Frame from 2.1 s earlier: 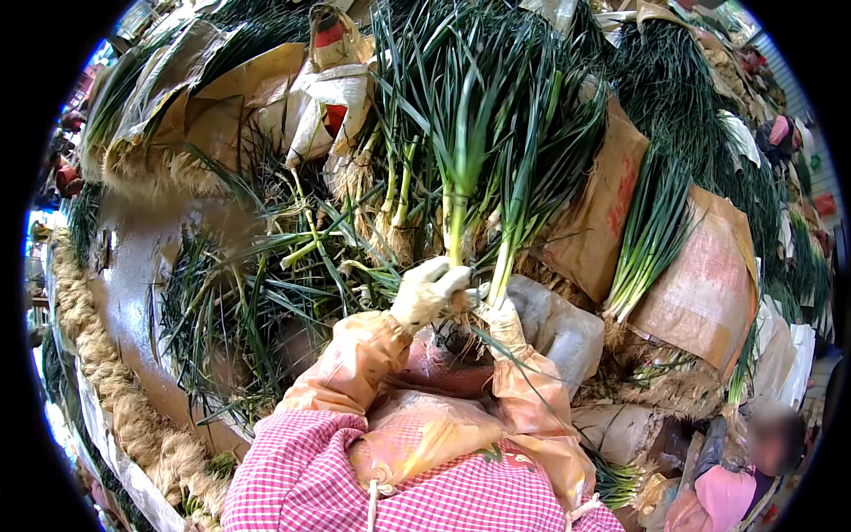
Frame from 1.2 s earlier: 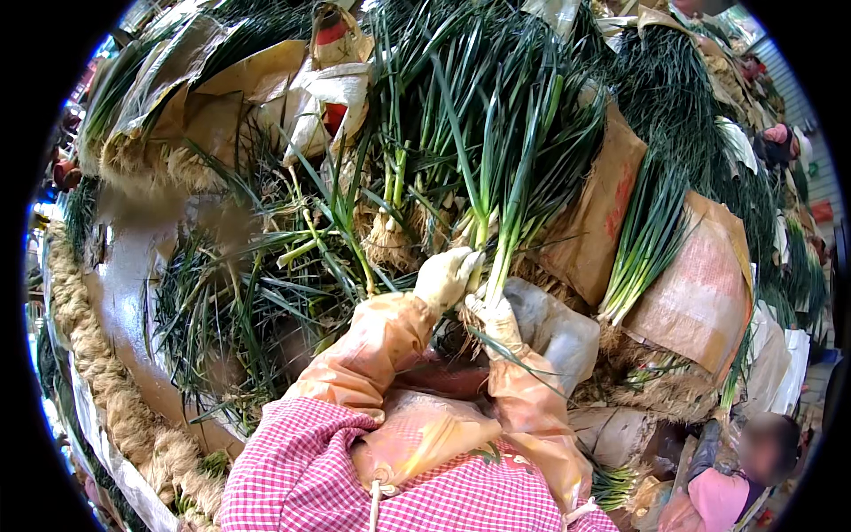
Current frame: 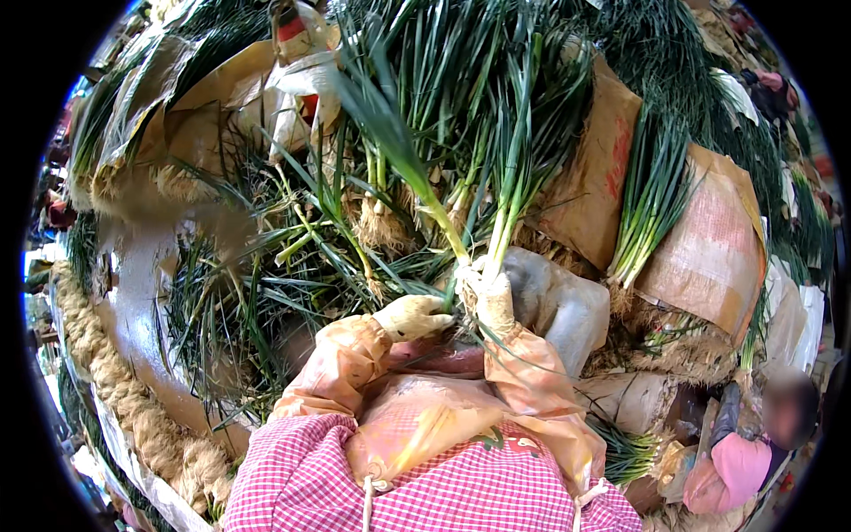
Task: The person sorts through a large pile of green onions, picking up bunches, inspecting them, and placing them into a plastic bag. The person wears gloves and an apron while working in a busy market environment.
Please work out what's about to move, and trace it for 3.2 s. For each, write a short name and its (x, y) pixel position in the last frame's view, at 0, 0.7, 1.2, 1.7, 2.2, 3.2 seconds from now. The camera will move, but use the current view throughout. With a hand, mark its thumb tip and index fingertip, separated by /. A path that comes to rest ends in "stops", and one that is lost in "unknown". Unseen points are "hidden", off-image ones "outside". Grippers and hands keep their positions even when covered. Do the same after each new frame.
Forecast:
thick green onion: (425, 193) (465, 183) (458, 190) (464, 177) (464, 188) (476, 174)
left hand: (448, 312)/(447, 300) (453, 255)/(438, 249) (472, 213)/(452, 211) (490, 215)/(475, 215) (467, 251)/(472, 249) (472, 250)/(476, 261)
right hand: (465, 270)/(474, 269) (467, 268)/(474, 265) (460, 271)/(470, 269) (461, 274)/(469, 272) (456, 276)/(472, 247) (491, 266)/(479, 268)

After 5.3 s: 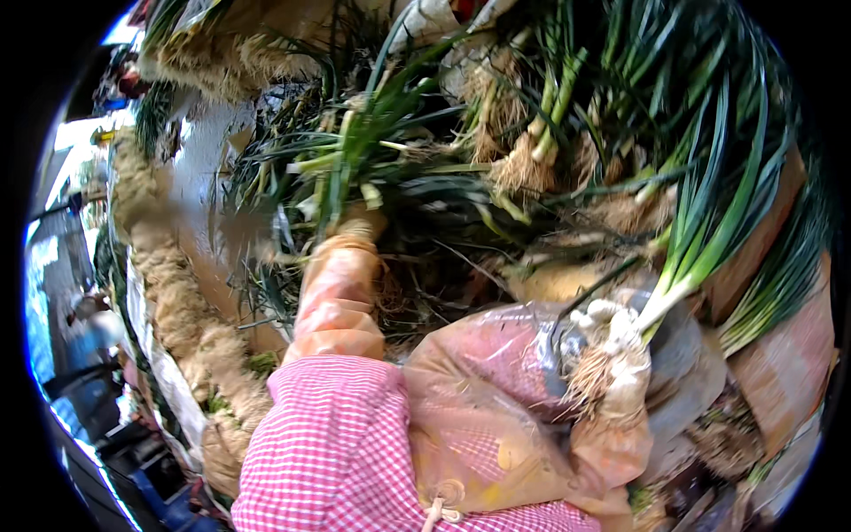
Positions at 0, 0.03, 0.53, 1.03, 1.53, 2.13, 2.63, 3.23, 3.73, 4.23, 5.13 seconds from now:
bunch of green onions: (694, 263) (697, 271) (689, 266) (683, 229) (668, 213) (664, 210) (664, 228) (692, 252) (681, 238) (666, 238) (677, 236)
handful of onion leaf scraps: (351, 153) (339, 147) (275, 172) (196, 257) stops
long slender green onion: hidden hidden hidden (594, 97) outside (417, 60) stops
large green onion: hidden hidden hidden hidden (553, 111) (424, 173) (478, 173) (458, 173) (572, 162) (569, 165) (615, 148)
left hand: (374, 220)/(373, 211) (355, 216)/(355, 207) (320, 230)/(315, 226) (606, 193)/(596, 191) (347, 141)/(330, 128) (381, 123)/(402, 115) (425, 91)/(452, 79) (549, 240)/(561, 226) (573, 254)/(576, 258) (566, 240)/(563, 256) (600, 261)/(602, 262)
right hand: (625, 323)/(606, 309) (630, 324)/(611, 312) (616, 321)/(621, 300) (591, 292)/(603, 278) (575, 274)/(582, 262) (574, 274)/(584, 259) (569, 299)/(583, 276) (579, 289)/(596, 270) (577, 287)/(595, 264) (565, 294)/(585, 270) (579, 280)/(593, 270)

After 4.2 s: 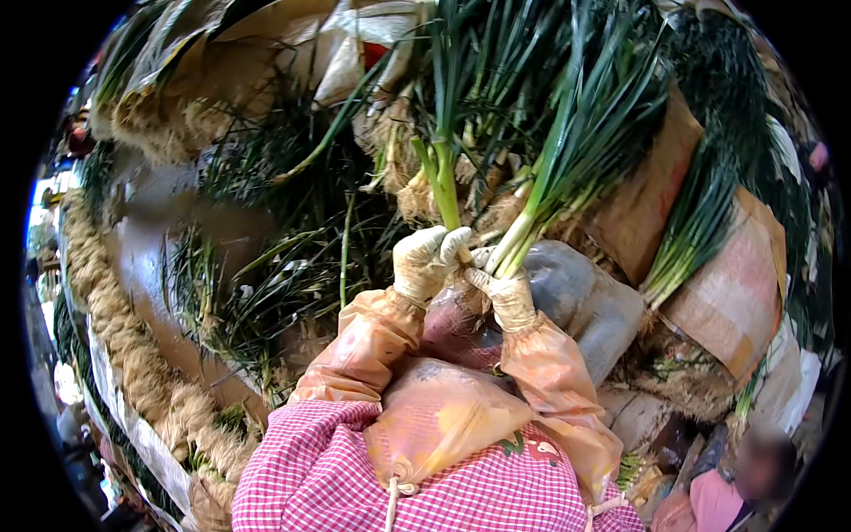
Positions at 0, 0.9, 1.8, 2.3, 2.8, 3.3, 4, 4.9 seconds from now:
bunch of green onions: (540, 210) (555, 209) (556, 211) (552, 214) (588, 203) (582, 203) (566, 217) (581, 211)
large green onion: (443, 173) (481, 154) (515, 156) (538, 200) hidden hidden hidden hidden
leafy green onion: hidden hidden hidden hidden (480, 100) (406, 111) (477, 183) (523, 189)
left hand: (454, 227)/(456, 241) (488, 240)/(492, 242) (480, 246)/(477, 233) (482, 272)/(492, 266) (505, 145)/(470, 112) (428, 133)/(451, 132) (500, 226)/(494, 207) (324, 172)/(312, 180)
right hand: (467, 272)/(479, 251) (480, 263)/(490, 252) (489, 257)/(491, 244) (491, 263)/(490, 243) (505, 257)/(510, 242) (502, 260)/(510, 248) (487, 253)/(503, 246) (523, 258)/(527, 244)

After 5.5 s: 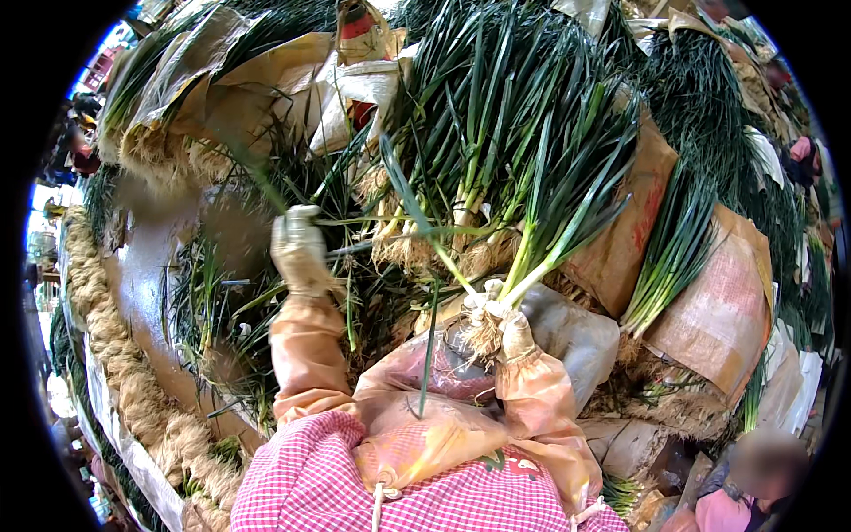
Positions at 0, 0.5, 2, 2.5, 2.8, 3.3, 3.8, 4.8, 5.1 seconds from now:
green onion with pale stalk: hidden hidden (469, 184) (487, 209) (495, 209) hidden hidden hidden hidden
small green onion: hidden hidden hidden hidden (412, 203) (378, 205) (305, 212) stops
left hand: (299, 212)/(308, 208) (488, 264)/(479, 264) (447, 250)/(454, 254) (472, 236)/(468, 245) (425, 266)/(412, 244) (399, 255)/(400, 246) (458, 238)/(448, 235) (416, 197)/(405, 182) (499, 266)/(496, 274)
right hand: (491, 306)/(490, 285) (486, 287)/(481, 276) (486, 308)/(487, 298) (478, 308)/(483, 292) (476, 306)/(478, 288) (472, 308)/(479, 291) (472, 305)/(475, 290) (472, 301)/(477, 290) (491, 298)/(486, 292)

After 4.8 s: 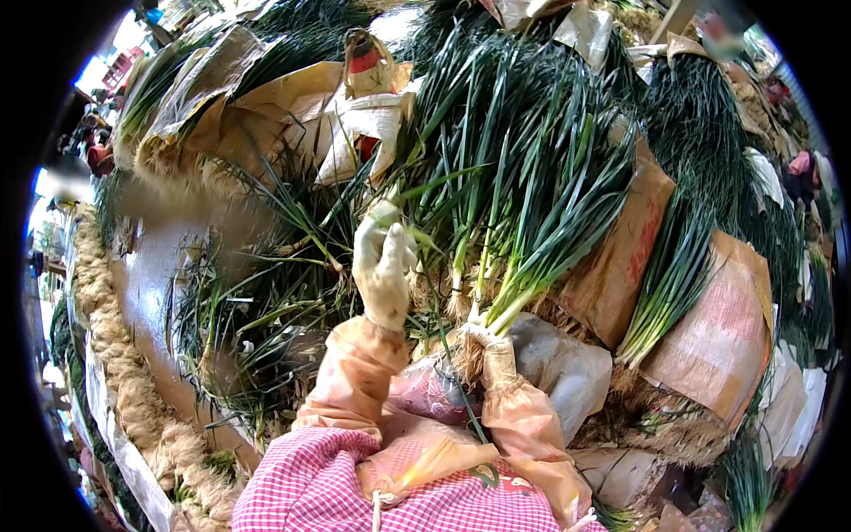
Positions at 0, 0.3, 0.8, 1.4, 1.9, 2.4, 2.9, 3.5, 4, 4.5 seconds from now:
bunch of green onions: (527, 282) (535, 279) (528, 280) (548, 297) (524, 296) (525, 291) (515, 283) (518, 287) (518, 293) (517, 298)
green onion with long leaves: hidden hidden hidden (460, 264) (460, 264) (456, 252) (471, 254) (471, 242) (469, 249) (467, 254)
left hand: (415, 228)/(406, 214) (494, 297)/(492, 304) (500, 276)/(473, 230) (331, 213)/(333, 209) (427, 296)/(426, 304) (476, 305)/(475, 307) (481, 302)/(472, 283) (455, 273)/(451, 259) (453, 303)/(442, 292) (472, 297)/(460, 296)
right hand: (468, 330)/(473, 320) (486, 328)/(481, 322) (478, 329)/(470, 323) (493, 358)/(494, 341) (485, 343)/(478, 334) (489, 340)/(472, 331) (463, 335)/(466, 320) (474, 332)/(470, 321) (481, 337)/(471, 324) (479, 342)/(469, 334)

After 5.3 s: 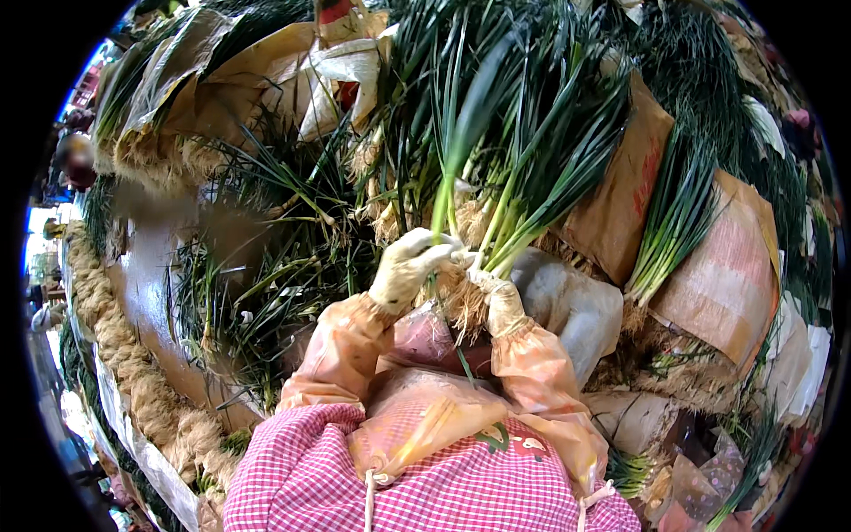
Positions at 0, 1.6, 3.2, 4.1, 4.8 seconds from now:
bunch of green onions: (519, 226) (511, 230) (541, 202) (537, 216) (529, 207)
green onion with dark leaves: hidden hidden hidden (431, 138) (482, 157)
left hand: (447, 245)/(453, 244) (455, 243)/(460, 246) (457, 156)/(450, 152) (451, 175)/(446, 176) (487, 209)/(479, 201)
right hand: (473, 273)/(470, 259) (456, 288)/(462, 268) (485, 272)/(483, 261) (477, 278)/(479, 261) (468, 255)/(478, 242)

